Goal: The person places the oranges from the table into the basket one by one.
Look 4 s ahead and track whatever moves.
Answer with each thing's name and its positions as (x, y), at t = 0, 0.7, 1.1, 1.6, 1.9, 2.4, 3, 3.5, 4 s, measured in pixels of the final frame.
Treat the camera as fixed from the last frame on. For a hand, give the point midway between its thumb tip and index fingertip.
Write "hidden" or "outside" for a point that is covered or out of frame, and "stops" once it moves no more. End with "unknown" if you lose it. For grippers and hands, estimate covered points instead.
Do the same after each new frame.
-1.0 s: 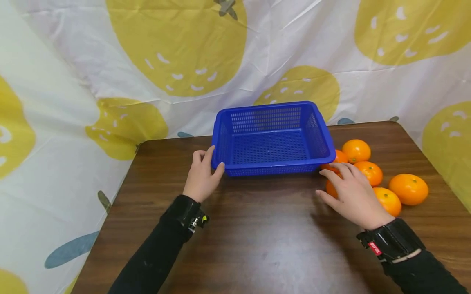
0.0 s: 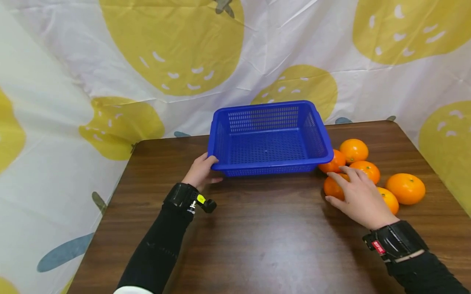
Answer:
orange: (337, 186) (336, 186) (336, 186) (334, 186) (332, 185) (330, 181) (321, 158) (308, 142) (301, 143)
right hand: (317, 183) (318, 185) (318, 185) (317, 186) (316, 184) (314, 178) (306, 158) (293, 141) (286, 143)

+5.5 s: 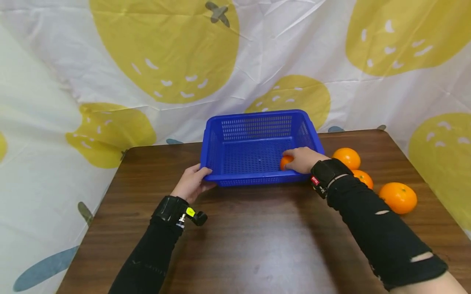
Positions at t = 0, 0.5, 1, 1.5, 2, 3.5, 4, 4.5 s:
orange: (369, 216) (369, 216) (369, 216) (369, 216) (369, 216) (375, 214) (370, 211) (362, 198)
right hand: (276, 159) (279, 156) (280, 151) (318, 154) (343, 184) (345, 201) (342, 199) (334, 188)

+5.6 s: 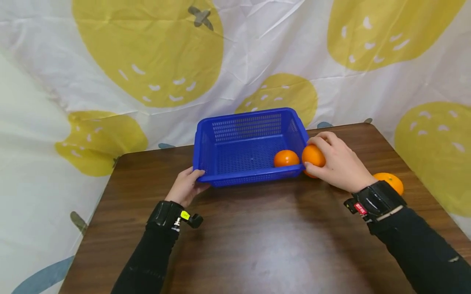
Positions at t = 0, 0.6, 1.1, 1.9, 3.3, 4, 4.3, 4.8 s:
orange: (314, 157) (286, 147) (267, 152) (257, 158) (253, 162) (230, 163) stops
right hand: (298, 154) (273, 145) (255, 149) (245, 156) (247, 156) (305, 150) (341, 156) (355, 173)

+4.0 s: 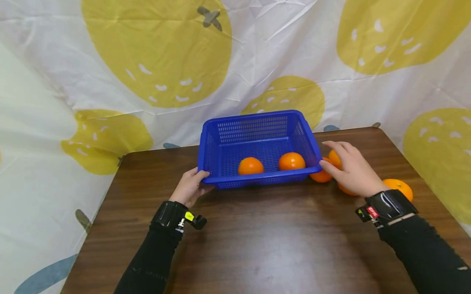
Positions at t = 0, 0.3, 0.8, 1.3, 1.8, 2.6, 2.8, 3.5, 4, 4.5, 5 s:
orange: (397, 191) (397, 191) (397, 191) (390, 192) (391, 192) (386, 185) (381, 180) (367, 168) (340, 155) (305, 150) (283, 151)
right hand: (311, 153) (349, 161) (362, 178) (364, 181) (365, 182) (361, 176) (357, 172) (344, 163) (319, 150) (288, 148) (269, 150)

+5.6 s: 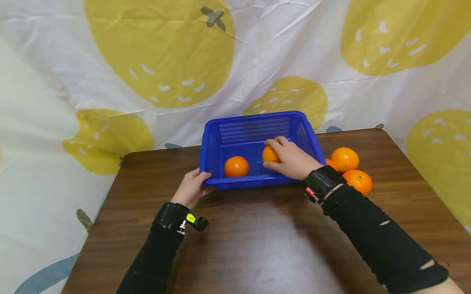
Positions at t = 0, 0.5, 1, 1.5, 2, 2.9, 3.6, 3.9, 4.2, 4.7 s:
orange: (272, 155) (264, 160) (264, 164) (266, 167) stops
right hand: (258, 153) (251, 159) (252, 163) (251, 165) (260, 154) (322, 153) (332, 161) (334, 165) (334, 169) (333, 172)

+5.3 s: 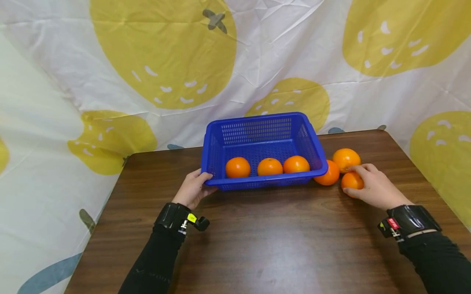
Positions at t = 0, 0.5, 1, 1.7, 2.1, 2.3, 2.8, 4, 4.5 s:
orange: (355, 184) (354, 184) (354, 181) (352, 168) (348, 159) (345, 154) (329, 146) (299, 139) (292, 141)
right hand: (333, 177) (333, 177) (334, 175) (333, 163) (329, 156) (327, 151) (312, 144) (285, 137) (279, 138)

